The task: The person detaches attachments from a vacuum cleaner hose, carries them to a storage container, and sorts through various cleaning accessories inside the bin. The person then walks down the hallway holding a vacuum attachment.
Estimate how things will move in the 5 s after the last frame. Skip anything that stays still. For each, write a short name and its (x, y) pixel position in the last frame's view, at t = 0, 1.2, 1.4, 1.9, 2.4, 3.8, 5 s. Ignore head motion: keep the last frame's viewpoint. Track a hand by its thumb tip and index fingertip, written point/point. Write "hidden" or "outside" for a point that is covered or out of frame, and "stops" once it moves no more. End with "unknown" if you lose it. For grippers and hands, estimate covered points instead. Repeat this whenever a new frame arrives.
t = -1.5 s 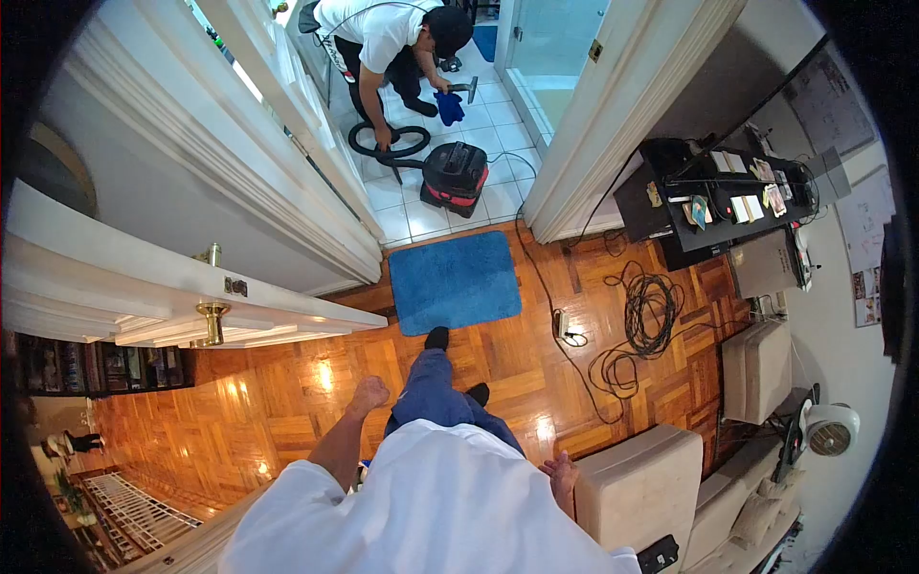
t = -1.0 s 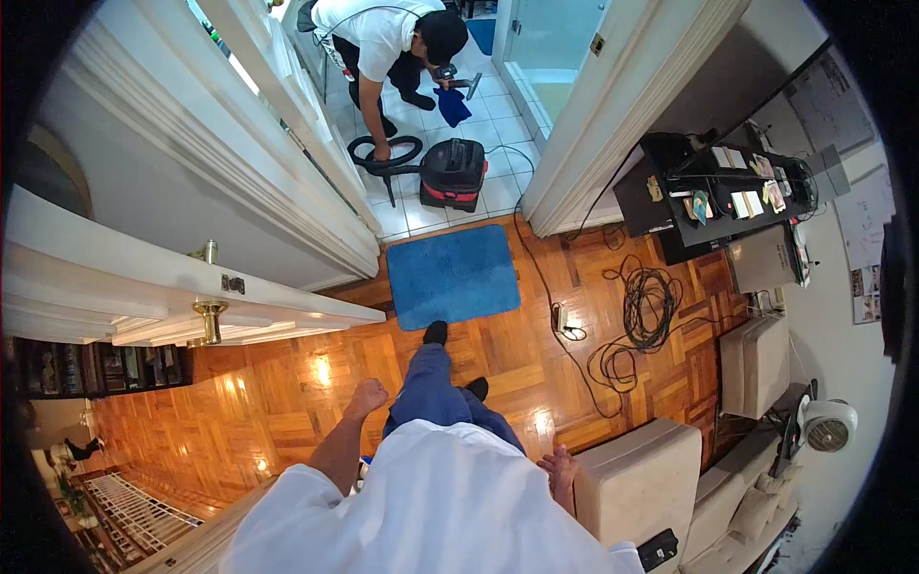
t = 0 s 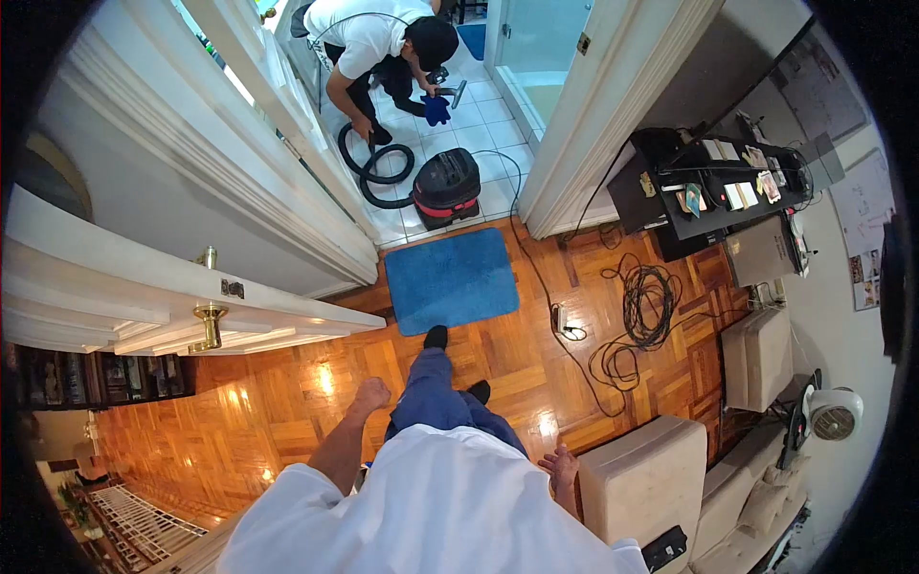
black and red vacuum cleaner: (447, 187) (447, 187) (447, 187) (447, 187) (447, 187) (454, 151) (502, 296)
left hand: (386, 390)/(382, 395) (388, 394)/(385, 399) (390, 393)/(385, 399) (390, 387)/(388, 393) (402, 379)/(396, 386) (455, 168)/(443, 165) (499, 305)/(493, 307)
right hand: (563, 438)/(556, 446) (560, 437)/(554, 444) (560, 438)/(552, 445) (562, 438)/(554, 444) (566, 437)/(557, 443) (561, 369)/(555, 386) (609, 399)/(600, 412)

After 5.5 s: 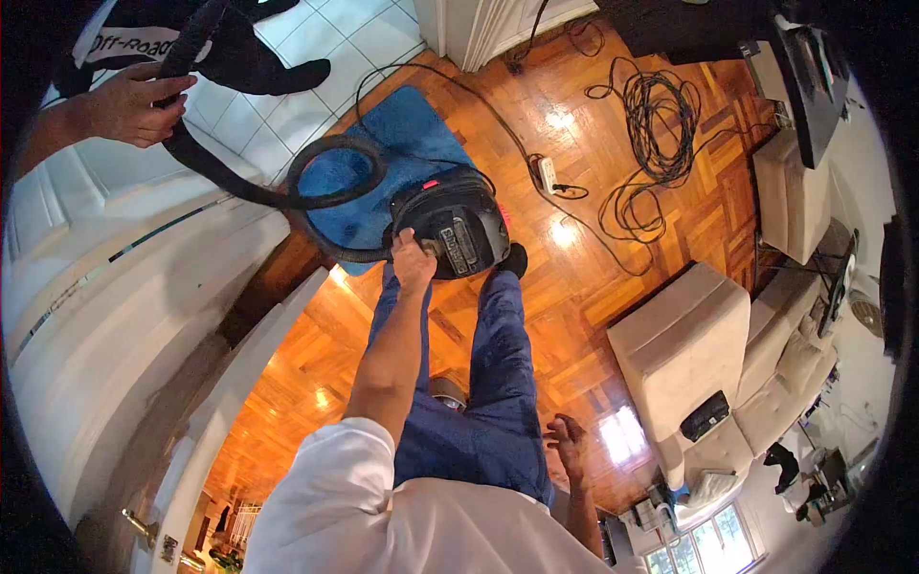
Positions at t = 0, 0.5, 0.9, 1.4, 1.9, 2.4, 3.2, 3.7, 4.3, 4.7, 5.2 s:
black and red vacuum cleaner: (449, 225) (451, 230) (443, 239) (440, 242) (412, 231) (371, 224) (426, 249) (442, 226) (491, 272) (539, 310) (530, 308)
left hand: (427, 243)/(411, 229) (429, 246)/(401, 235) (427, 244)/(402, 232) (432, 253)/(406, 236) (291, 191)/(317, 187) (219, 181)/(234, 161) (376, 241)/(367, 230) (277, 214)/(232, 212) (339, 347)/(331, 334) (345, 413)/(339, 409) (348, 434)/(337, 425)
right hand: (556, 417)/(554, 413) (546, 344)/(544, 326) (408, 211)/(419, 192) (313, 191)/(337, 150) (246, 126)/(271, 114) (216, 135)/(239, 116) (245, 225)/(282, 225) (442, 254)/(466, 230) (492, 302)/(503, 285) (550, 319)/(551, 320) (548, 324)/(549, 322)

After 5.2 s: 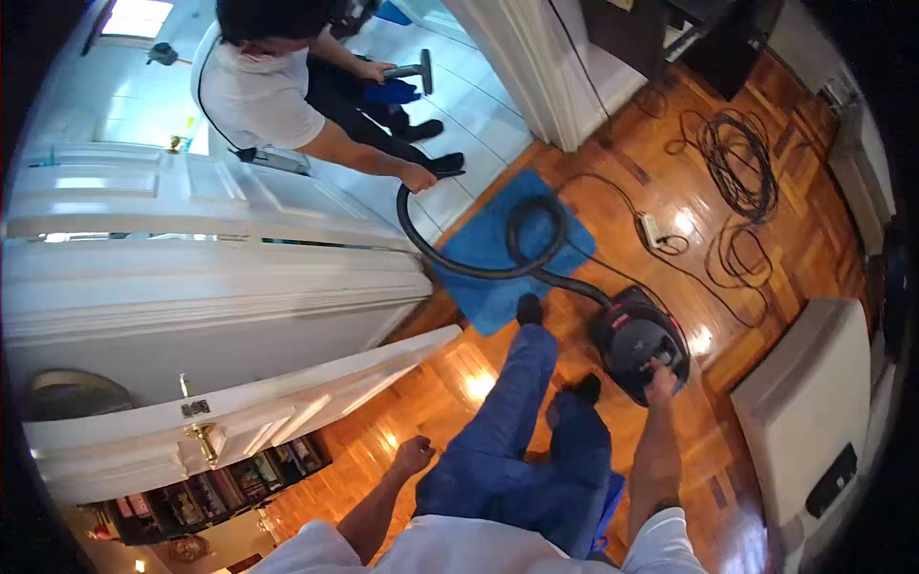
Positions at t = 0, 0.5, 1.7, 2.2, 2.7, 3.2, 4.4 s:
black and red vacuum cleaner: (639, 346) (631, 344) (631, 344) (633, 340) (654, 379) (721, 530) (751, 568)
black ribbed vacuum hose: (510, 267) (510, 267) (510, 267) (510, 267) (506, 277) (543, 323) (621, 513)
left hand: (435, 446)/(428, 438) (434, 400)/(435, 397) (461, 296)/(458, 294) (532, 282)/(528, 259) (539, 293)/(541, 268) (574, 364)/(568, 363) outside
right hand: (654, 355)/(656, 354) (632, 398)/(633, 397) (608, 372)/(611, 369) (649, 362)/(656, 367) (651, 404)/(660, 401) (713, 550)/(722, 547) outside

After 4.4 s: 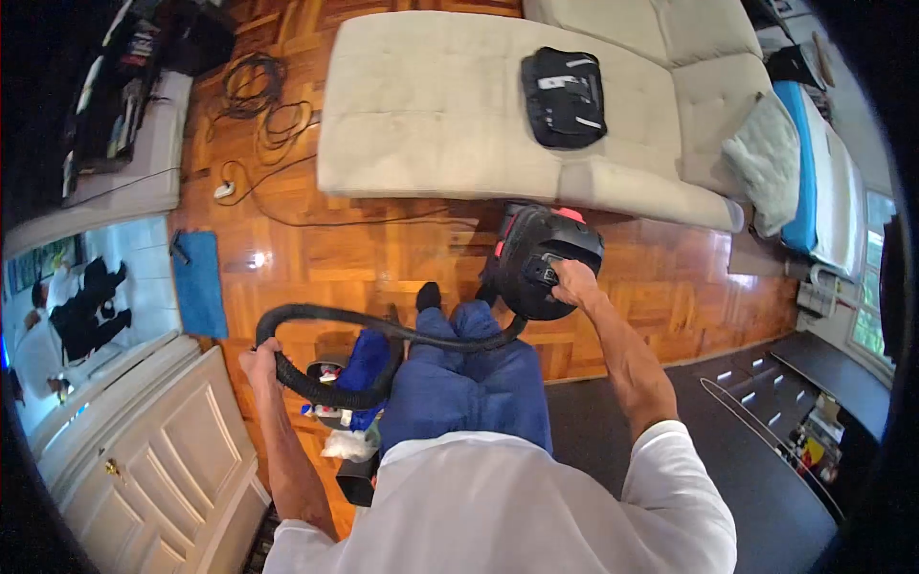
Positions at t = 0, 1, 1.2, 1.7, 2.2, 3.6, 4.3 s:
black and red vacuum cleaner: (546, 261) (584, 257) (575, 255) (575, 253) (570, 243) stops
black ribbed vacuum hose: (337, 352) (564, 369) (585, 355) (640, 334) (624, 312) hidden hidden
left hand: (274, 335)/(273, 338) (601, 359)/(599, 361) (642, 365)/(643, 369) (637, 339)/(645, 340) (616, 307)/(622, 315) (224, 344)/(228, 345) (175, 263)/(176, 263)
right hand: (558, 282)/(557, 267) (593, 266)/(592, 262) (598, 278)/(598, 273) (601, 274)/(598, 268) (663, 283)/(664, 286) (301, 215)/(307, 215) (148, 320)/(150, 320)

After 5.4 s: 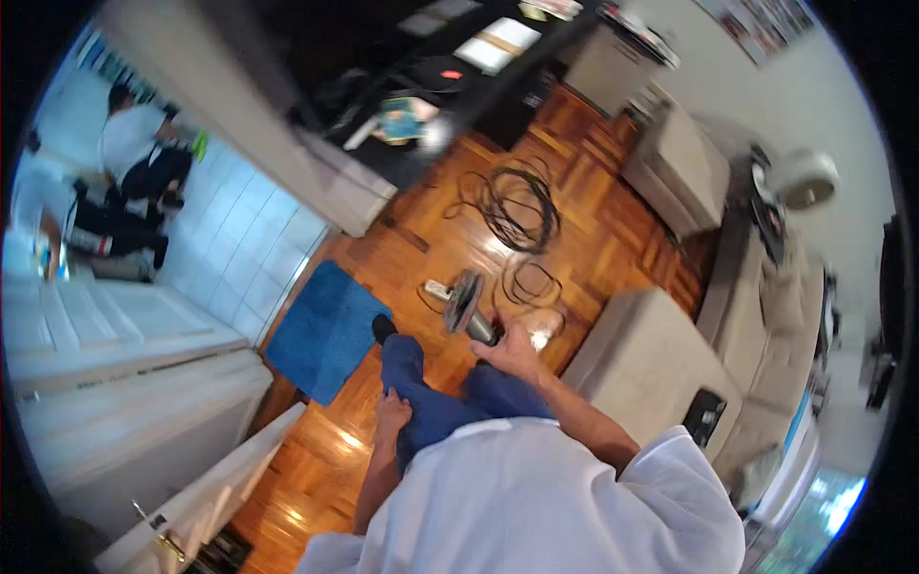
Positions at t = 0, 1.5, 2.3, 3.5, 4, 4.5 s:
black ribbed vacuum hose: hidden (602, 512) (602, 512) (599, 503) (642, 539) (678, 554)
gray T-shaped vacuum nozzle: (471, 310) outside (567, 563) (591, 540) (680, 563) outside
left hand: (400, 392)/(389, 381) (632, 408)/(626, 405) (710, 510)/(709, 510) (642, 482)/(642, 477) (654, 563)/(660, 557) outside/(696, 573)
right hand: (474, 340)/(489, 323) outside outside (618, 539)/(614, 539) (686, 569)/(687, 561) outside

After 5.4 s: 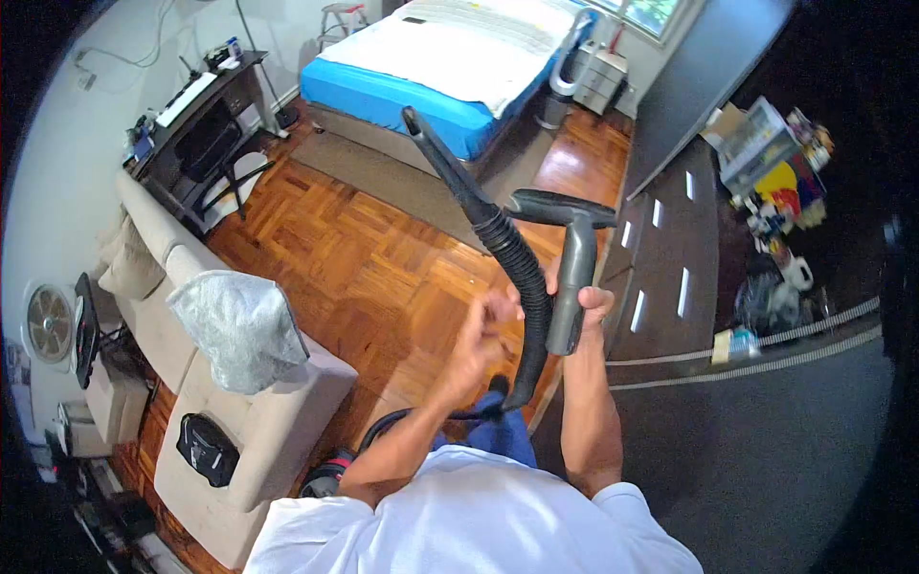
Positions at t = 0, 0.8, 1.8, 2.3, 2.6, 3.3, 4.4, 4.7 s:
black ribbed vacuum hose: (533, 323) (423, 252) (477, 196) (482, 200) (488, 198) (506, 182) (500, 184) (493, 178)
gray T-shaped vacuum nozzle: (574, 247) (524, 198) (580, 187) (580, 187) (580, 187) (580, 187) (564, 151) (562, 139)
black crevice tool: (435, 152) (460, 220) (520, 198) (552, 163) (556, 155) (594, 130) (514, 165) (514, 165)
left hand: (513, 340)/(509, 302) (477, 139)/(472, 129) (519, 155)/(515, 152) (542, 144)/(539, 144) (538, 138)/(536, 138) (547, 149)/(544, 147) (536, 159)/(532, 159) (536, 145)/(534, 142)
right hand: (590, 292)/(554, 284) (527, 123)/(520, 130) (532, 135)/(527, 145) (539, 113)/(544, 116) (543, 116)/(548, 116) (583, 105)/(585, 109) (557, 141)/(552, 143) (555, 129)/(549, 132)

